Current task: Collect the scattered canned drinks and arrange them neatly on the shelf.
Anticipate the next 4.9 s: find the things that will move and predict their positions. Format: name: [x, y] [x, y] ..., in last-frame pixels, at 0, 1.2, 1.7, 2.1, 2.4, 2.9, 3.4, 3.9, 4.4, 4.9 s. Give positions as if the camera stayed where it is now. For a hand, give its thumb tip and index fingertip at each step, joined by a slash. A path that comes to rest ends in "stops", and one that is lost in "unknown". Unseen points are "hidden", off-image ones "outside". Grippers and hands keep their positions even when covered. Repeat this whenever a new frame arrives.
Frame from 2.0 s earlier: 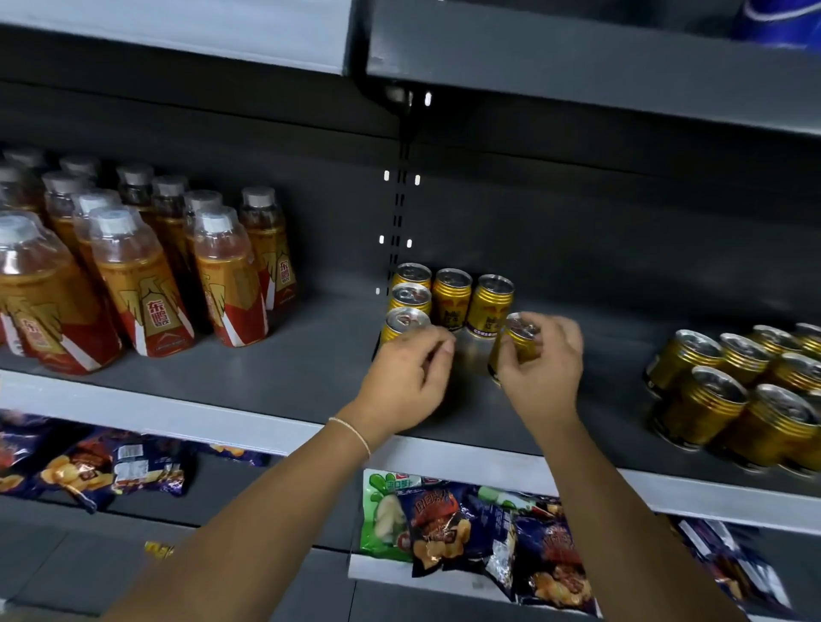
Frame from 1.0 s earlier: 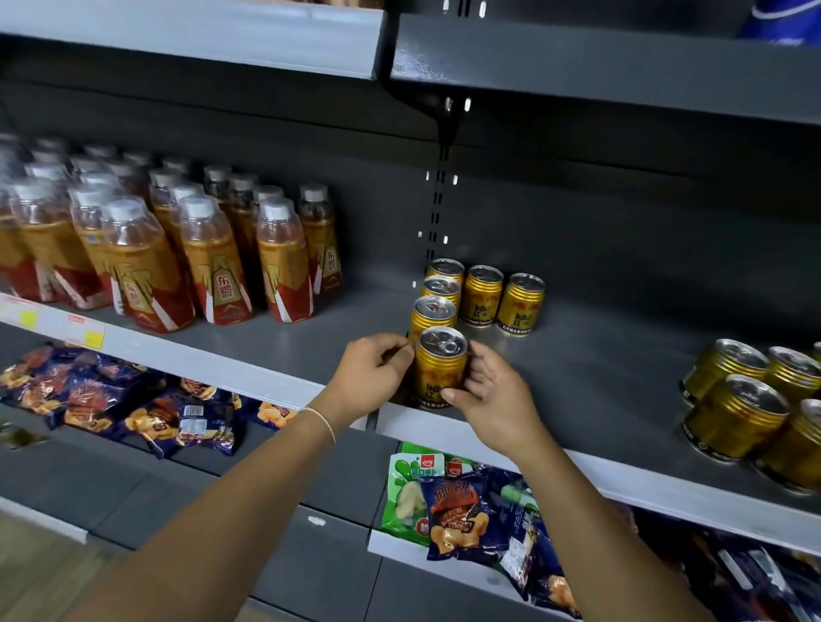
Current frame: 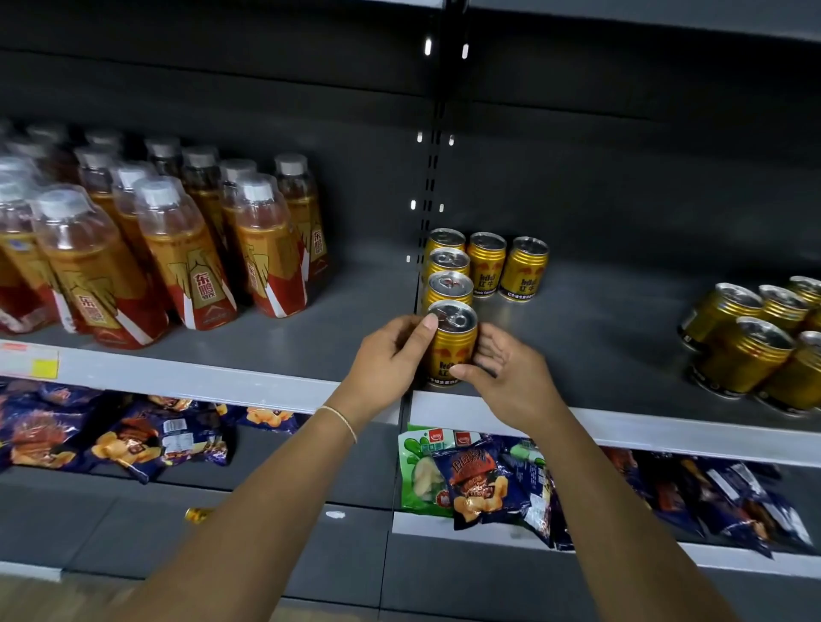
gold Red Bull can: [743, 358] [745, 363] [691, 353] [627, 300] [557, 299] [502, 286] [494, 281] stops
left hand: [432, 316]/[437, 321] [700, 366]/[694, 340] [703, 387]/[668, 325] [629, 334]/[610, 288] [531, 285]/[540, 271] [478, 282]/[471, 256] [478, 282]/[470, 251] [486, 275]/[471, 263] [642, 307]/[629, 290] [671, 353]/[650, 331]
right hand: [452, 372]/[464, 323] [737, 348]/[725, 323] [673, 310]/[686, 294] [625, 300]/[603, 280] [540, 307]/[546, 275] [481, 307]/[502, 267] [476, 301]/[496, 266] [562, 281]/[571, 263] [683, 300]/[690, 266] [681, 307]/[680, 282]

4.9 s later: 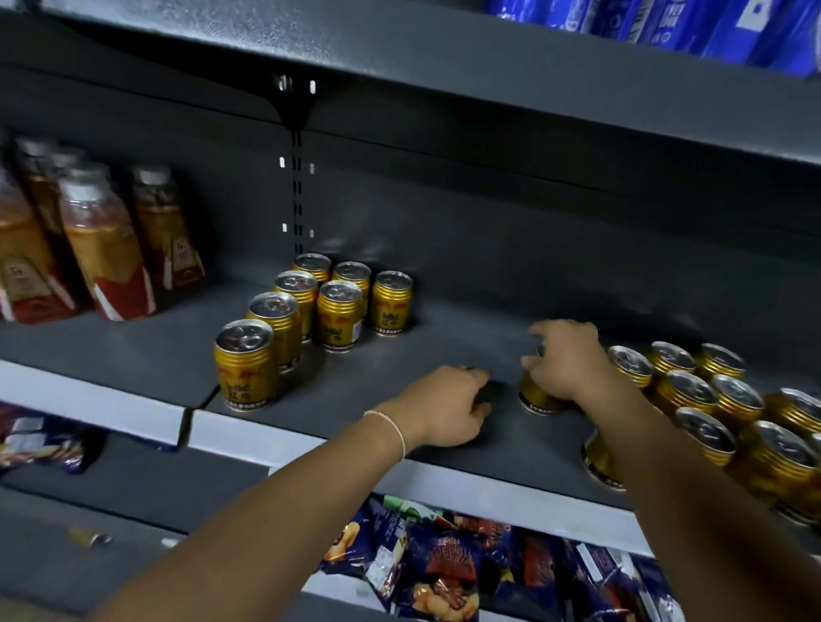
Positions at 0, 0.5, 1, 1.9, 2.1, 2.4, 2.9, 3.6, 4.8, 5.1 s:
gold Red Bull can: [544, 382] [419, 354] [338, 328] [315, 341] [321, 340] [319, 339] [320, 341] [324, 331] stops
gold Red Bull can: [605, 455] [605, 455] [605, 455] [605, 455] [605, 455] [605, 455] [605, 455] [605, 455] [486, 380] [409, 345]
left hand: [487, 403]/[482, 378] [428, 382]/[424, 342] [305, 316]/[326, 286] [278, 319]/[299, 297] [277, 321]/[300, 300] [278, 321]/[307, 299] [281, 322]/[309, 300] [424, 372]/[449, 352] [499, 434]/[483, 373] [414, 402]/[406, 345]
right hand: [520, 357]/[530, 332] [411, 289]/[436, 286] [342, 330]/[362, 309] [306, 378]/[334, 322] [306, 375]/[348, 327] [305, 380]/[336, 330] [308, 380]/[339, 333] [503, 385]/[526, 352] [478, 321]/[510, 313] [384, 337]/[400, 325]

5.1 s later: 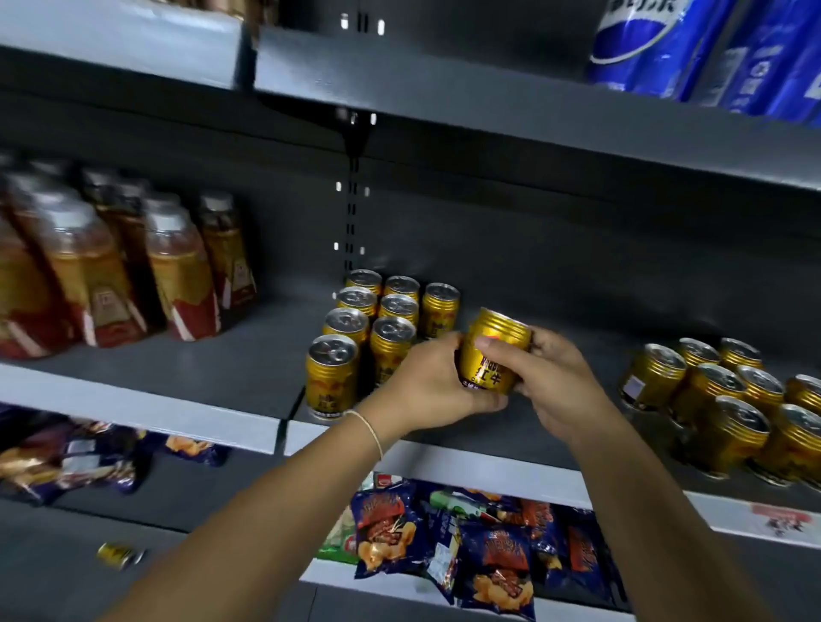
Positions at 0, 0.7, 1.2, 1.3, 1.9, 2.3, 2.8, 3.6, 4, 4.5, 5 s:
gold Red Bull can: [494, 351] [386, 388] stops
gold Red Bull can: [727, 436] [727, 436] [727, 436] [727, 436] [727, 436] [727, 436] [719, 430] [647, 417] [569, 347] [480, 344] [444, 337]
left hand: [509, 402]/[489, 352] [369, 342]/[373, 318] [371, 348]/[369, 318] [371, 349]/[368, 318] [373, 350]/[369, 319] [445, 343]/[451, 324] [633, 417]/[631, 402] [689, 452]/[664, 396] [588, 353]/[569, 332] [432, 310]/[440, 297] [422, 321]/[420, 298]
right hand: [480, 346]/[482, 334] [360, 405]/[398, 362] [370, 421]/[397, 360] [371, 420]/[400, 360] [370, 417]/[399, 358] [463, 392]/[467, 369] [691, 409]/[697, 387] [670, 371]/[690, 358] [591, 320]/[565, 332] [475, 335]/[481, 323] [427, 344]/[445, 313]

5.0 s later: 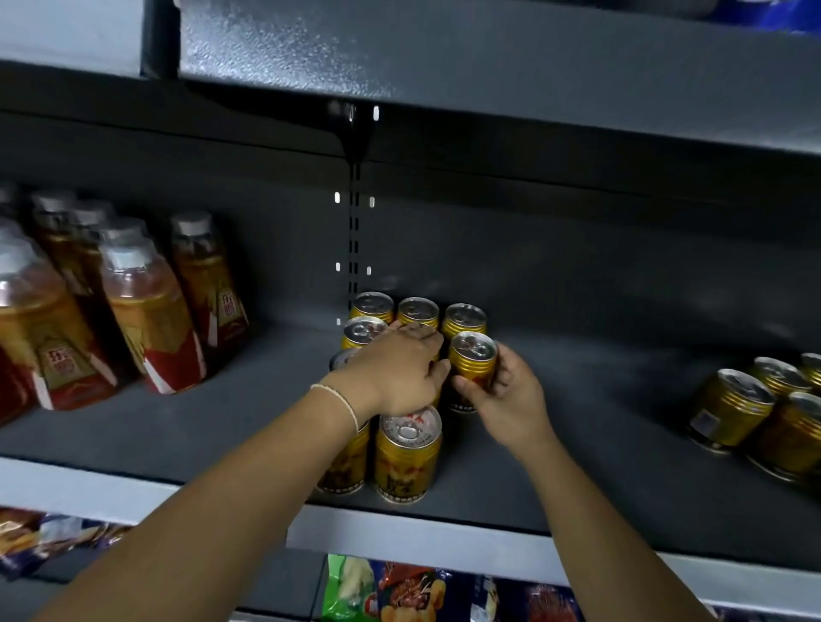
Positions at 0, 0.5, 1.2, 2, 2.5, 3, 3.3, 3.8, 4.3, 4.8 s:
gold Red Bull can: [729, 410] [729, 410] [729, 410] [729, 410] [717, 418] [674, 437] [630, 432] [577, 432] [528, 441] [477, 422]
left hand: [447, 360]/[441, 327] [447, 360]/[448, 326] [446, 359]/[452, 329] [634, 400]/[620, 372] [658, 447]/[638, 422] [696, 492]/[669, 431] [682, 495]/[613, 405] [600, 463]/[568, 421] [470, 402]/[475, 359] [450, 412]/[447, 364]
right hand: [452, 383]/[471, 343] [453, 402]/[479, 358] [456, 400]/[471, 360] [687, 388]/[696, 351] [712, 414]/[692, 375] [659, 397]/[667, 370] [612, 381]/[622, 362] [598, 377]/[552, 392] [535, 431]/[526, 392] [459, 434]/[477, 387]

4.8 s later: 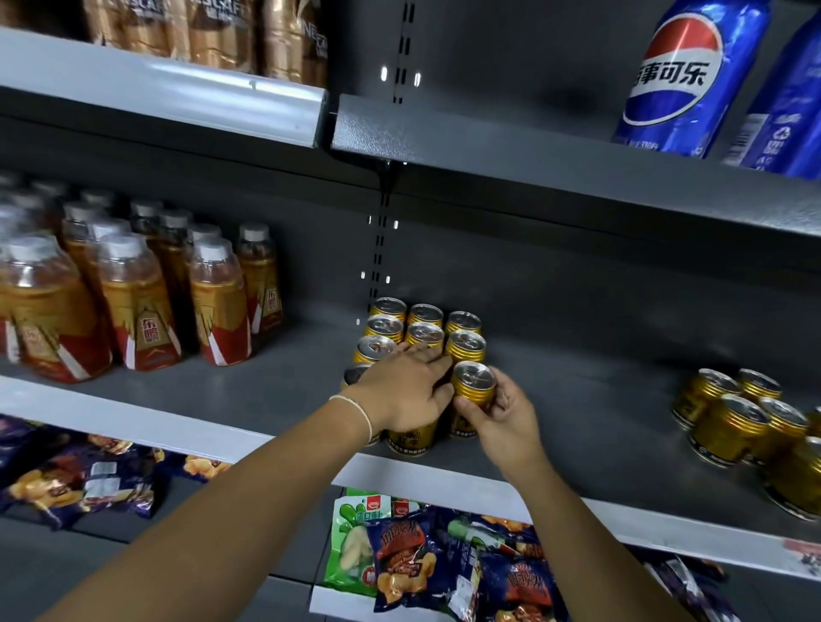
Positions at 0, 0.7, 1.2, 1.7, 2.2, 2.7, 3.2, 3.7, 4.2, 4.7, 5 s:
gold Red Bull can: [471, 396] [469, 384] stops
gold Red Bull can: [799, 476] [799, 476] [799, 476] [799, 476] [799, 476] [753, 466] [715, 440] [606, 401] [534, 383] [469, 423] [469, 423]
left hand: [451, 382]/[450, 350] [451, 385]/[454, 353] [451, 385]/[454, 354] [512, 386]/[515, 351] [735, 459]/[733, 422] [768, 487]/[757, 462] [806, 518]/[775, 465] [683, 463]/[633, 425] [529, 422]/[526, 392] [442, 379]/[440, 361] [452, 393]/[443, 370]
right hand: [456, 405]/[472, 370] [450, 405]/[470, 389] [450, 405]/[474, 384] [575, 409]/[587, 388] [796, 460]/outside [806, 468]/[820, 434] [785, 424]/[803, 425] [658, 367]/[663, 371] [538, 390]/[547, 375] [451, 443]/[473, 403] [448, 446]/[472, 404]

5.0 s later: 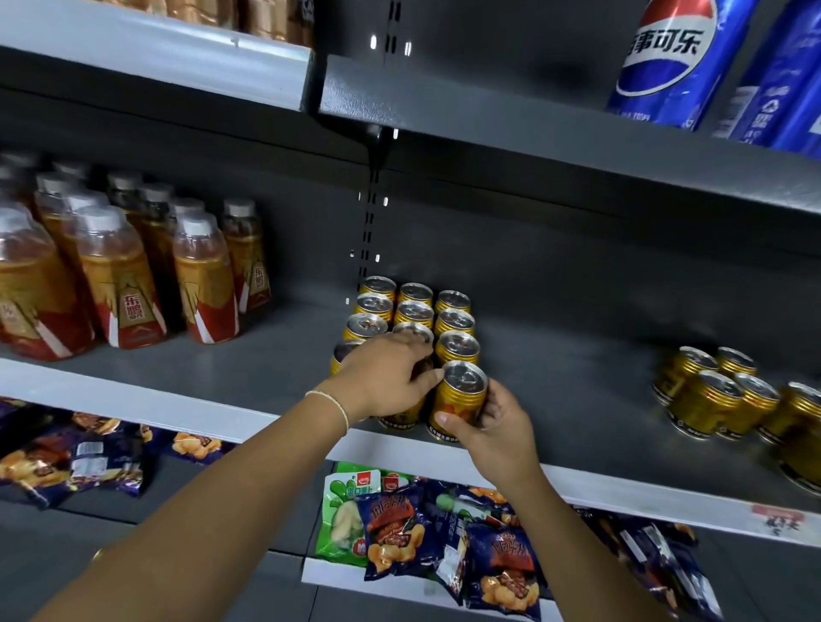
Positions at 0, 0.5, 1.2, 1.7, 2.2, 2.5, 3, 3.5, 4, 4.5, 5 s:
gold Red Bull can: [704, 403] [704, 403] [704, 403] [704, 403] [704, 403] [697, 397] [657, 389] [589, 333] [509, 340] [488, 327] [488, 325]
left hand: [441, 369]/[432, 347] [443, 385]/[441, 342] [460, 358]/[446, 336] [613, 377]/[602, 353] [667, 410]/[654, 389] [670, 419]/[654, 401] [675, 420]/[650, 384] [596, 359]/[581, 332] [471, 311]/[470, 300] [478, 324]/[469, 295] [477, 324]/[469, 294]
right hand: [437, 421]/[461, 380] [434, 419]/[455, 384] [443, 425]/[459, 383] [625, 390]/[636, 371] [701, 394]/[722, 378] [696, 386]/[710, 375] [653, 359]/[678, 353] [602, 314]/[584, 317] [502, 339]/[512, 328] [480, 337]/[500, 317] [481, 333]/[498, 315]

